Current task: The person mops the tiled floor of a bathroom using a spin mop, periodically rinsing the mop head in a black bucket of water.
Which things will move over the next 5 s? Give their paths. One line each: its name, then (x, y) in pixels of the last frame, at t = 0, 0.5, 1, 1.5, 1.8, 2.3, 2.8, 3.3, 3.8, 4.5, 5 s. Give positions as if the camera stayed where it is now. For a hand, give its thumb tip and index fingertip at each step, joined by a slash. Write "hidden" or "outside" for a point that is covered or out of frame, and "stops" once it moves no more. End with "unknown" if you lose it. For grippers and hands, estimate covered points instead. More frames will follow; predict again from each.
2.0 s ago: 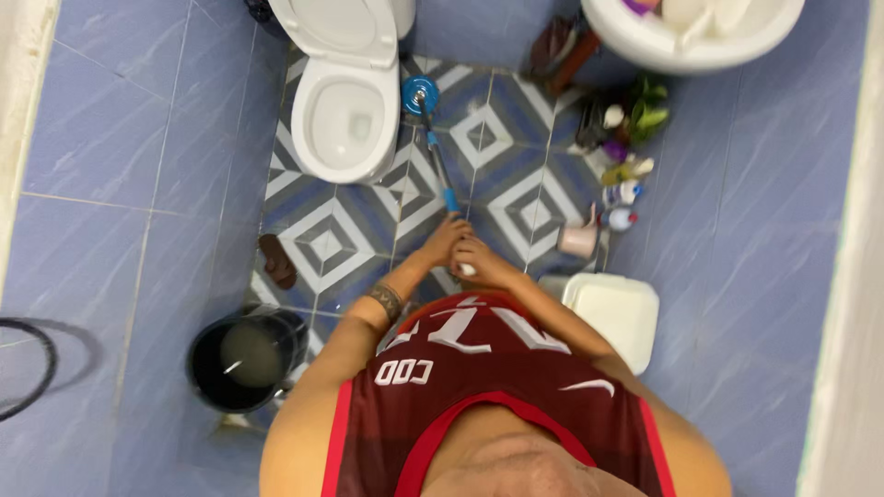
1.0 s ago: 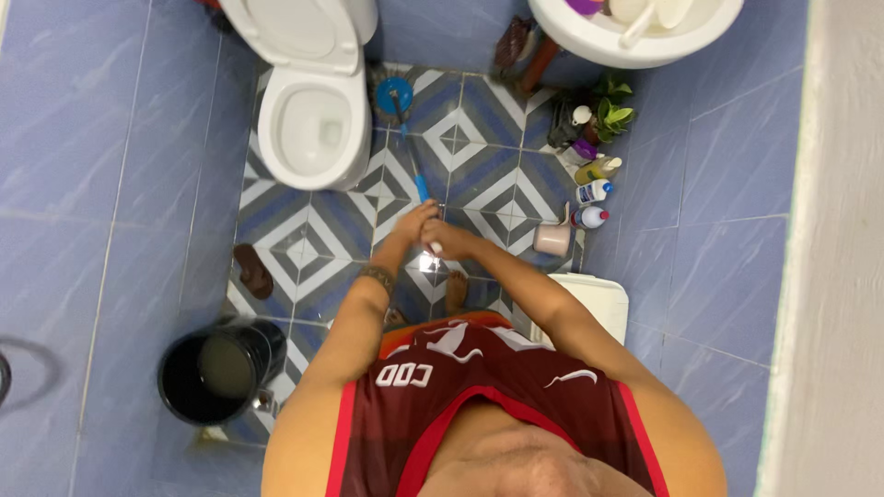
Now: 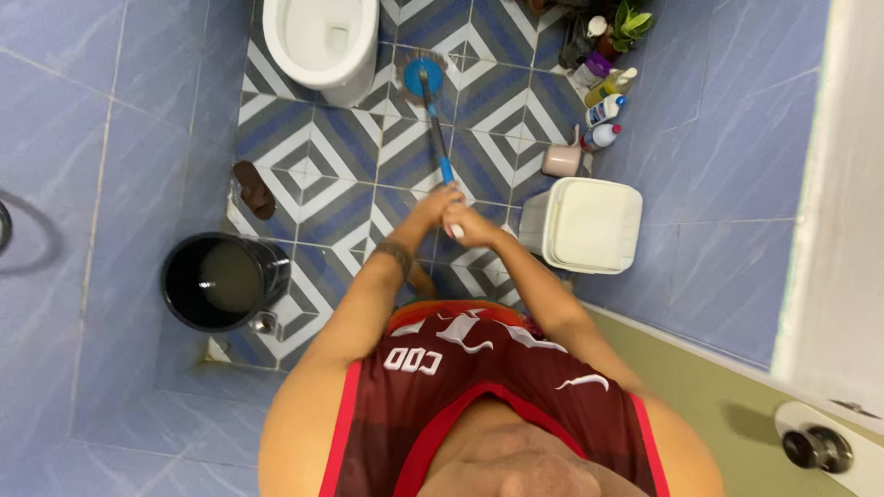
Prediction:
blue spin mop: (437, 138) (473, 257) (474, 258) (472, 312) (476, 276) (472, 148) (484, 156) (427, 22) (450, 54) (483, 108) (479, 155)
left hand: (463, 221)/(469, 198) (503, 331)/(504, 314) (506, 318)/(510, 304) (508, 381)/(508, 370) (502, 341)/(506, 323) (499, 227)/(502, 201) (519, 213)/(521, 202) (450, 100)/(450, 59) (484, 146)/(484, 125) (505, 180)/(506, 159) (511, 241)/(514, 232)
right hand: (454, 235)/(451, 234) (500, 373)/(501, 370) (510, 355)/(505, 353) (508, 432)/(506, 429) (514, 381)/(508, 378) (495, 244)/(493, 241) (524, 251)/(521, 244) (447, 101)/(443, 96) (483, 163)/(474, 158) (510, 187)/(506, 181) (511, 271)/(507, 264)

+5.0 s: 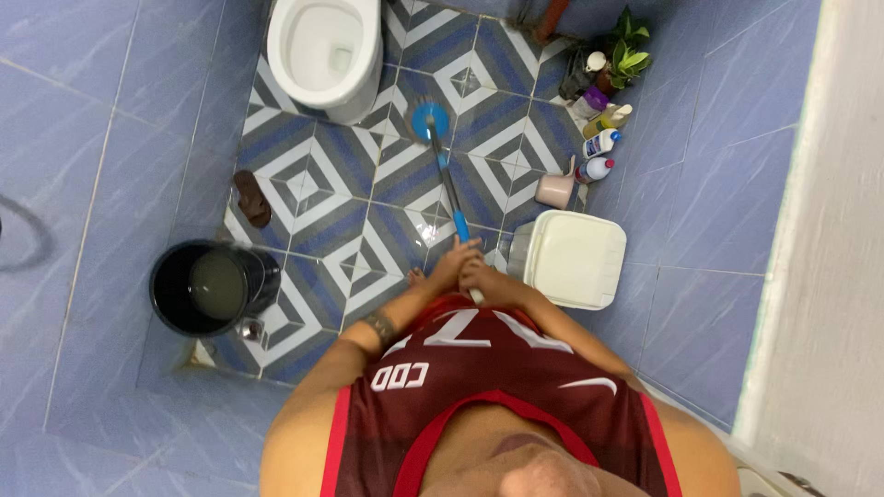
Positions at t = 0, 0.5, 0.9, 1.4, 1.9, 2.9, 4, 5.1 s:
blue spin mop: (449, 188) (466, 170) (472, 79) (467, 127) (454, 221) (465, 56) (468, 70) (452, 152)
left hand: (478, 274)/(482, 265) (491, 232)/(497, 214) (482, 158)/(488, 141) (487, 221)/(493, 196) (461, 294)/(472, 281) (454, 146)/(455, 108) (461, 134)/(469, 124) (453, 211)/(460, 208)
right hand: (471, 305)/(467, 299) (479, 253)/(478, 245) (476, 163)/(476, 155) (477, 239)/(473, 227) (448, 324)/(453, 321) (432, 130)/(437, 125) (435, 147)/(440, 146) (414, 216)/(420, 220)

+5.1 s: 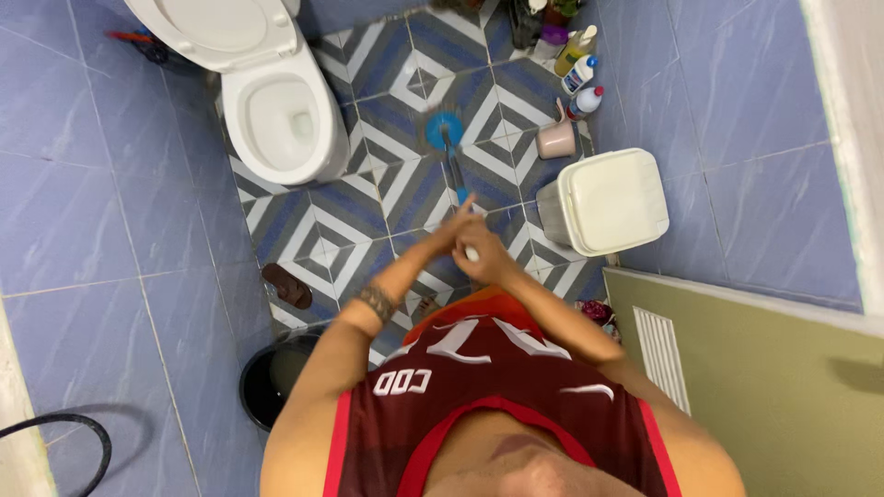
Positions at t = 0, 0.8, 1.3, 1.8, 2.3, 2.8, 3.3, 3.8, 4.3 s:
blue spin mop: (457, 174) (453, 127) (475, 200) (484, 66) (488, 161) (501, 180) (509, 61) (511, 208) (518, 183)
left hand: (482, 224)/(486, 218) (473, 234)/(487, 215) (486, 280)/(497, 261) (484, 171)/(504, 125) (512, 267)/(523, 236) (506, 274)/(516, 253) (499, 150)/(512, 114) (525, 299)/(525, 282) (532, 253)/(535, 244)
right hand: (455, 256)/(463, 255) (457, 234)/(465, 229) (471, 296)/(479, 289) (478, 175)/(481, 166) (495, 286)/(494, 276) (502, 278)/(509, 273) (493, 152)/(499, 145) (517, 340)/(525, 333) (530, 287)/(528, 282)

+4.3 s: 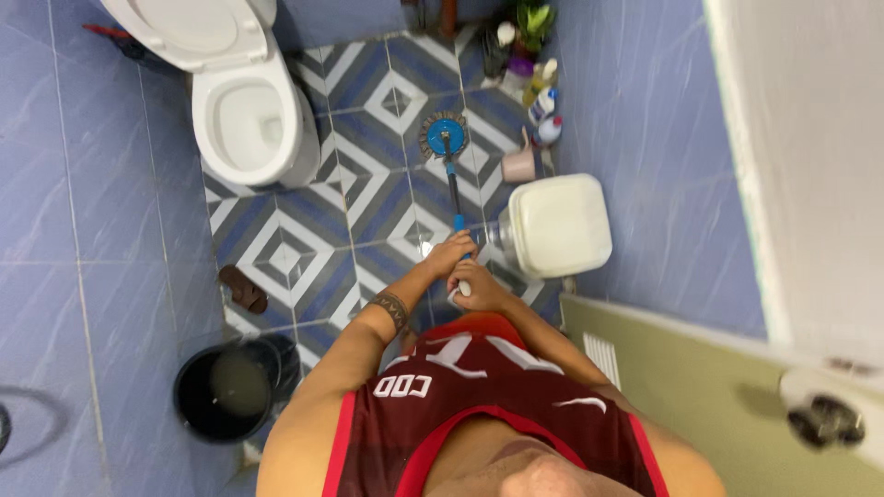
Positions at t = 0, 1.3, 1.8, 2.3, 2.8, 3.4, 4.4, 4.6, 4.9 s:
blue spin mop: (454, 196) (456, 283) (455, 278) (487, 372) (439, 370) (430, 353) (416, 331) (364, 313) (324, 289)
left hand: (469, 266)/(472, 257) (507, 340)/(503, 324) (502, 329)/(502, 319) (545, 387)/(541, 379) (505, 387)/(497, 374) (499, 378)/(491, 363) (493, 318)/(484, 314) (441, 312)/(432, 309) (417, 271)/(402, 265)
right hand: (455, 296)/(453, 291) (507, 362)/(504, 362) (502, 373)/(501, 368) (570, 447)/(568, 443) (521, 454)/(513, 451) (508, 425)/(503, 421) (513, 366)/(513, 364) (449, 350)/(449, 349) (418, 302)/(409, 302)

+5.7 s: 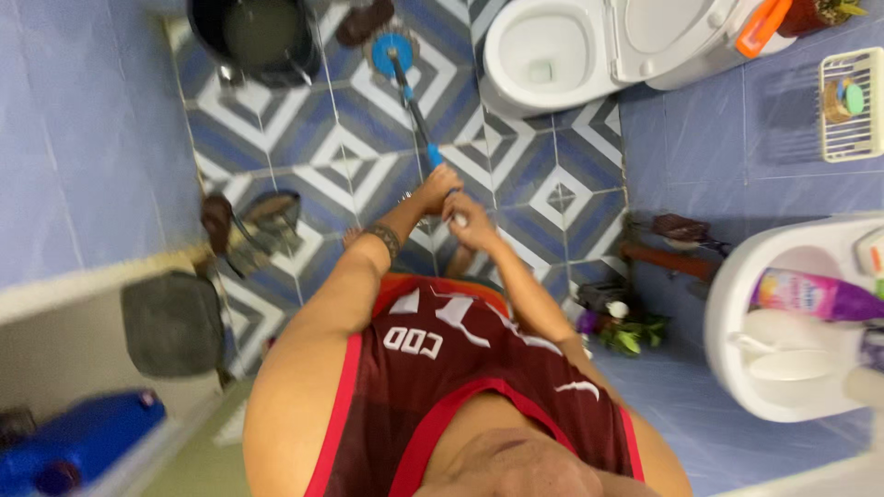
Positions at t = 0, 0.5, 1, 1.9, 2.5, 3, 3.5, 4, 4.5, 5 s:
blue spin mop: (418, 121) (488, 200) (420, 128) (444, 113) (550, 127) (496, 171) (575, 196) (501, 223) (560, 180) (480, 256)
left hand: (462, 215)/(466, 193) (569, 255)/(565, 242) (491, 183)/(489, 165) (526, 137)/(515, 117) (616, 106)/(598, 101) (563, 155)/(539, 149) (604, 124)/(598, 120) (537, 168)/(524, 172) (599, 108)/(574, 117) (517, 194)/(499, 200)
right hand: (448, 226)/(448, 221) (587, 278)/(582, 278) (503, 198)/(496, 194) (553, 146)/(553, 145) (688, 113)/(682, 112) (604, 162)/(598, 165) (683, 126)/(671, 146) (593, 164)/(592, 170) (669, 86)/(670, 99) (553, 199)/(552, 207)

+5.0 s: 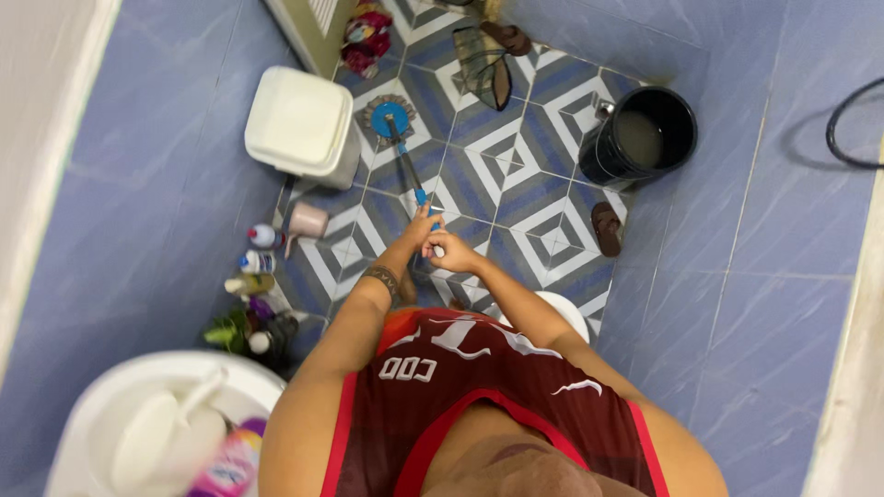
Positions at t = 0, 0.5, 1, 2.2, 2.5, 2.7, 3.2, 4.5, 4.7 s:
blue spin mop: (412, 174) (456, 204) (515, 237) (591, 109) (602, 112) (600, 116) (583, 112) (553, 127) (560, 137)
left hand: (447, 240)/(449, 221) (490, 294)/(501, 280) (522, 242)/(527, 258) (585, 155)/(571, 126) (594, 176)/(581, 144) (598, 162)/(585, 130) (584, 143)/(570, 115) (558, 140)/(557, 154) (556, 154)/(554, 166)
right hand: (433, 259)/(427, 255) (498, 313)/(495, 308) (539, 320)/(537, 314) (549, 245)/(552, 224) (553, 272)/(559, 248) (551, 261)/(554, 238) (554, 231)/(552, 213) (532, 193)/(536, 186) (545, 192)/(544, 188)

